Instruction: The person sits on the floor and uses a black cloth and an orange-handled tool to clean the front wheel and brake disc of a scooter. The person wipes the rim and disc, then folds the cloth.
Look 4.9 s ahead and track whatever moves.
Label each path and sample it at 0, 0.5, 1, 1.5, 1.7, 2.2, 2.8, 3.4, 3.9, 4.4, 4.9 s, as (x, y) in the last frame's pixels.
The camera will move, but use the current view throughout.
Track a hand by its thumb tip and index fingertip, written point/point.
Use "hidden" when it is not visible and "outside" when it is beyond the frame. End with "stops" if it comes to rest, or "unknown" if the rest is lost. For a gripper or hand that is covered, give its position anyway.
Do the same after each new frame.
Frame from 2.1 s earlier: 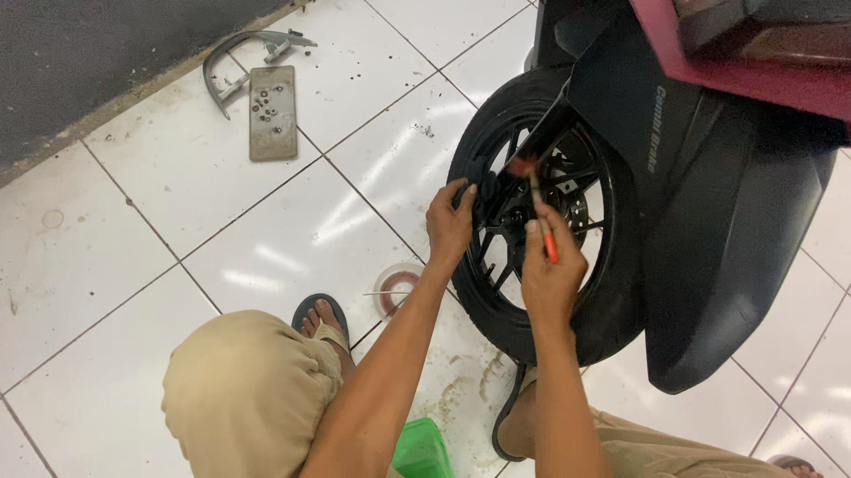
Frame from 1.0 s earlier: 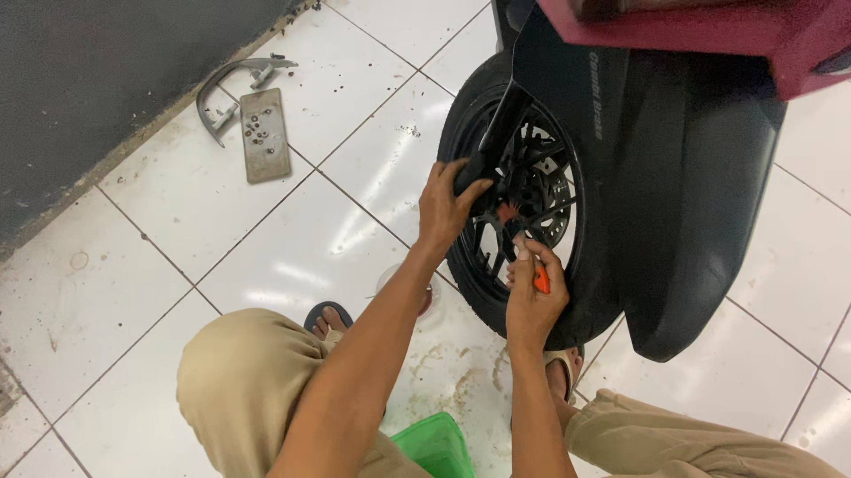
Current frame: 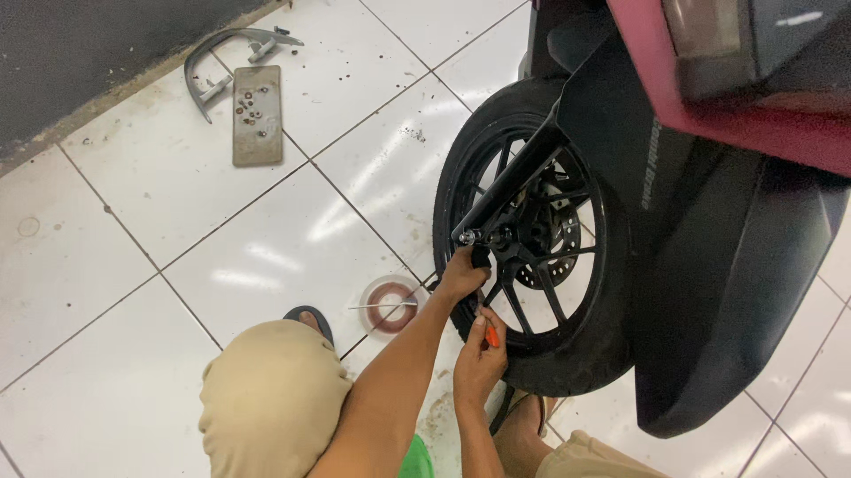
black cloth: (479, 258) (454, 302) (518, 308) (398, 269) (397, 273) (388, 288) (404, 279) (415, 263) (418, 255) (412, 261) (407, 256)
orange-handled brush: (487, 327) (482, 344) (490, 353) (432, 324) (423, 313) (420, 316) (453, 269) (448, 243) (445, 222) (436, 207) (437, 196)
left hand: (484, 272)/(483, 266) (496, 259)/(486, 267) (514, 283)/(504, 288) (396, 225)/(390, 239) (393, 244)/(377, 251) (385, 267)/(374, 274) (389, 252)/(392, 271) (404, 250)/(412, 258) (403, 246)/(404, 244) stops
right hand: (484, 321)/(482, 311) (456, 325)/(465, 312) (478, 358)/(484, 343) (432, 321)/(431, 315) (418, 311)/(417, 307) (421, 315)/(421, 310) (448, 273)/(453, 261) (441, 248)/(446, 238) (436, 230)/(438, 221) (421, 211)/(428, 206) (424, 197)/(433, 194)

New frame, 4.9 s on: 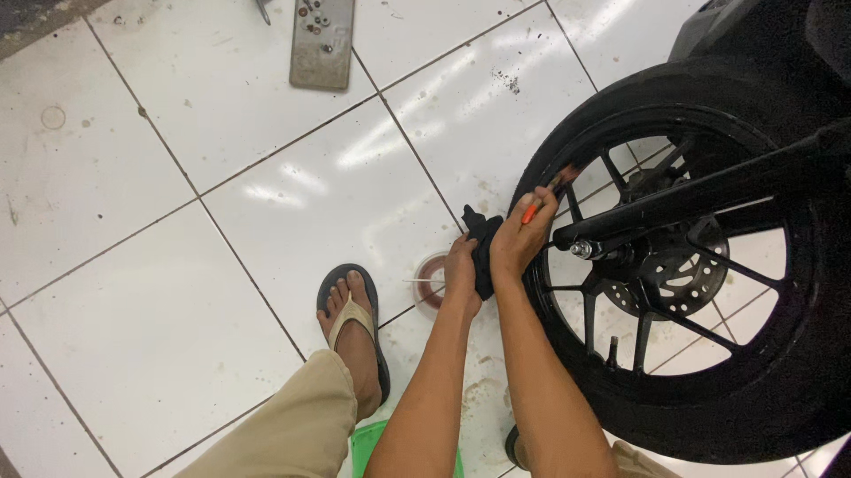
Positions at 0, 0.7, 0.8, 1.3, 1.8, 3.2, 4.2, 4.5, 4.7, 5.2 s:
black cloth: (481, 247) (485, 241) (489, 247) (512, 264) (512, 269) (535, 291) (591, 295) (605, 291) (607, 294) (595, 305)
orange-handled brush: (547, 194) (524, 272) (525, 265) (537, 311) (537, 324) (569, 340) (593, 369) (615, 378) (615, 376) (656, 361)
left hand: (477, 238)/(475, 229) (475, 232)/(471, 222) (478, 240)/(476, 229) (503, 241)/(502, 231) (504, 242)/(504, 236) (527, 263)/(527, 252) (590, 303)/(600, 286) (603, 328)/(598, 319) (593, 318)/(601, 319) (594, 312)/(575, 280)
right hand: (531, 194)/(540, 189) (508, 270)/(513, 271) (508, 264)/(513, 264) (529, 309)/(531, 307) (529, 323)/(526, 320) (556, 347)/(557, 337) (574, 369)/(576, 364) (596, 379)/(599, 372) (591, 383)/(596, 375) (639, 365)/(660, 359)

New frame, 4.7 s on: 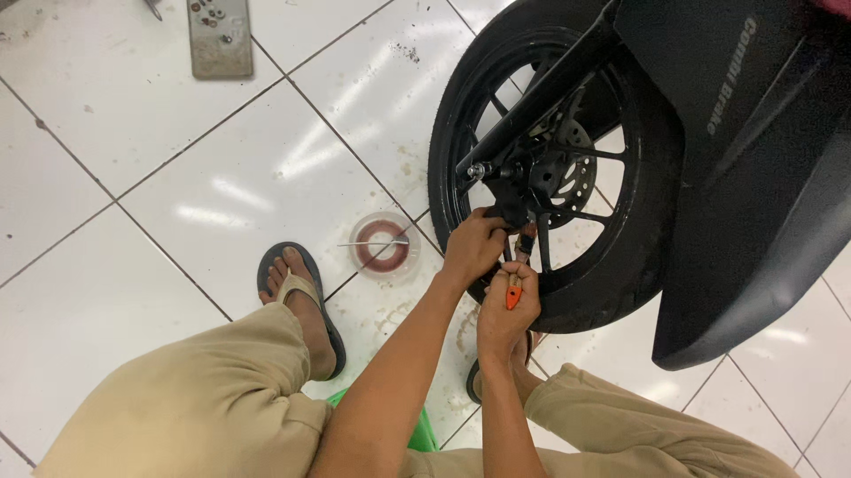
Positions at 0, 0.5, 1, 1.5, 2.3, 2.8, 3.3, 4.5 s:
black cloth: (511, 207) (496, 213) (505, 201) (499, 191) (514, 166) (516, 195) (496, 216) (517, 202)
orange-handled brush: (520, 266) (539, 233) (557, 198) (560, 200) (599, 220) (571, 209) (569, 197) (607, 247)
left hand: (502, 231)/(511, 232) (495, 217)/(479, 198) (505, 209)/(505, 182) (494, 197)/(494, 184) (561, 203)/(566, 193) (505, 212)/(511, 182) (484, 219)/(486, 200) (506, 205)/(512, 198)
right hand: (502, 277)/(504, 269) (527, 240)/(542, 231) (553, 204)/(559, 194) (555, 203)/(553, 192) (600, 230)/(604, 214) (568, 209)/(573, 198) (563, 194)/(558, 187) (611, 262)/(615, 240)

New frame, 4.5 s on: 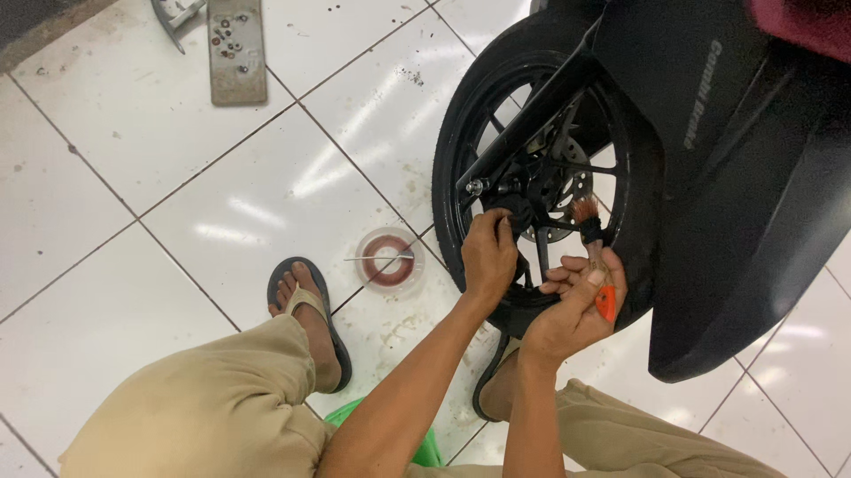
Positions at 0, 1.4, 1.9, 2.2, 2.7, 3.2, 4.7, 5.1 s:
black cloth: (513, 216) (518, 206) (520, 206) (525, 194) (525, 189) (538, 181) (555, 135) (563, 143)
orange-handled brush: (596, 259) (575, 171) (586, 167) (582, 146) (561, 169) (587, 194) (600, 271) (586, 274)
left hand: (502, 219)/(508, 212) (503, 196)/(507, 200) (499, 193)/(503, 190) (516, 189)/(502, 175) (532, 203)/(506, 174) (532, 196)/(521, 158) (576, 209)/(575, 147) (574, 197)/(610, 158)
right hand: (600, 274)/(604, 253) (574, 181)/(578, 163) (584, 169)/(587, 151) (577, 157)/(578, 140) (561, 177)/(558, 157) (587, 202)/(584, 178) (606, 285)/(603, 260) (590, 281)/(589, 258)

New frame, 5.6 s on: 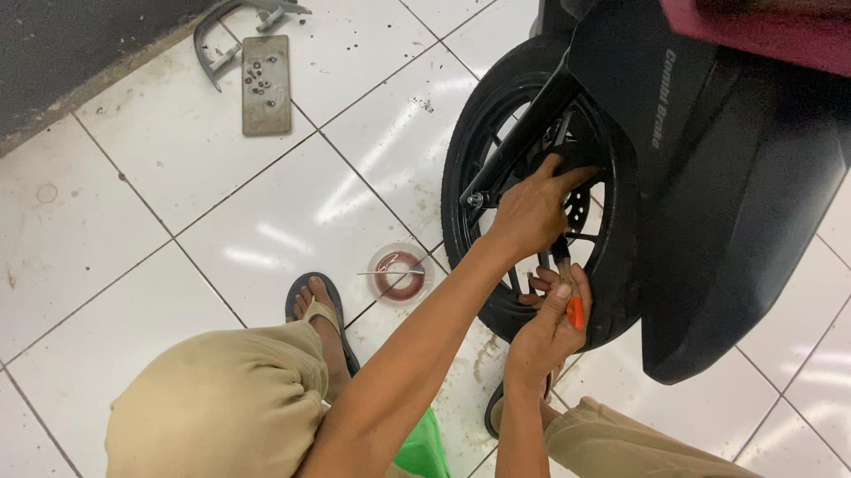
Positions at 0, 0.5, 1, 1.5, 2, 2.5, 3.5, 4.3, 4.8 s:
black cloth: (565, 162) (497, 237) (441, 360) (417, 342) (414, 337) (483, 264) (515, 231) (513, 216) (514, 212)
orange-handled brush: (566, 279) (542, 282) (419, 265) (420, 274) (435, 284) (526, 247) (557, 221) (537, 226) (542, 240)
left hand: (558, 204)/(592, 175) (491, 257)/(501, 241) (448, 320)/(449, 332) (416, 319)/(411, 330) (435, 299)/(429, 299) (473, 240)/(487, 233) (521, 221)/(518, 195) (511, 219)/(512, 193) (506, 210)/(500, 189)
right hand: (568, 289)/(574, 268) (547, 290)/(548, 274) (415, 266)/(417, 256) (419, 274)/(419, 270) (440, 282)/(439, 280) (519, 257)/(526, 240) (557, 230)/(561, 212) (535, 232)/(536, 220) (540, 241)/(538, 227)

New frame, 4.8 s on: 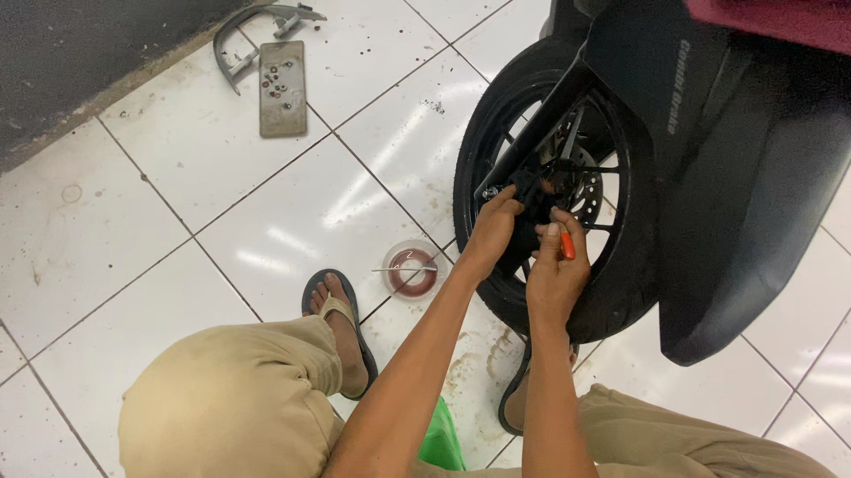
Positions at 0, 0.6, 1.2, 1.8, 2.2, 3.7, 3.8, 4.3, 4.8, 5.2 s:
black cloth: (529, 202) (558, 169) (562, 175) (530, 233) (519, 221) (359, 227) (358, 228) (365, 212) (373, 214) (374, 204)
orange-handled brush: (558, 226) (575, 239) (589, 237) (573, 234) (540, 233) (413, 215) (406, 209) (404, 205) hidden hidden
left hand: (522, 199)/(514, 181) (553, 198)/(559, 172) (561, 209)/(567, 189) (524, 215)/(517, 210) (530, 220)/(519, 209) (336, 220)/(342, 230) (335, 219)/(341, 226) (332, 193)/(356, 190) (354, 195)/(353, 197) (363, 176)/(335, 192)
right hand: (556, 227)/(554, 214) (571, 250)/(579, 233) (585, 247)/(595, 229) (573, 245)/(578, 229) (527, 241)/(536, 224) (425, 221)/(425, 221) (419, 215)/(420, 214) (418, 191)/(421, 214) (393, 180)/(400, 184) (383, 171)/(388, 171)

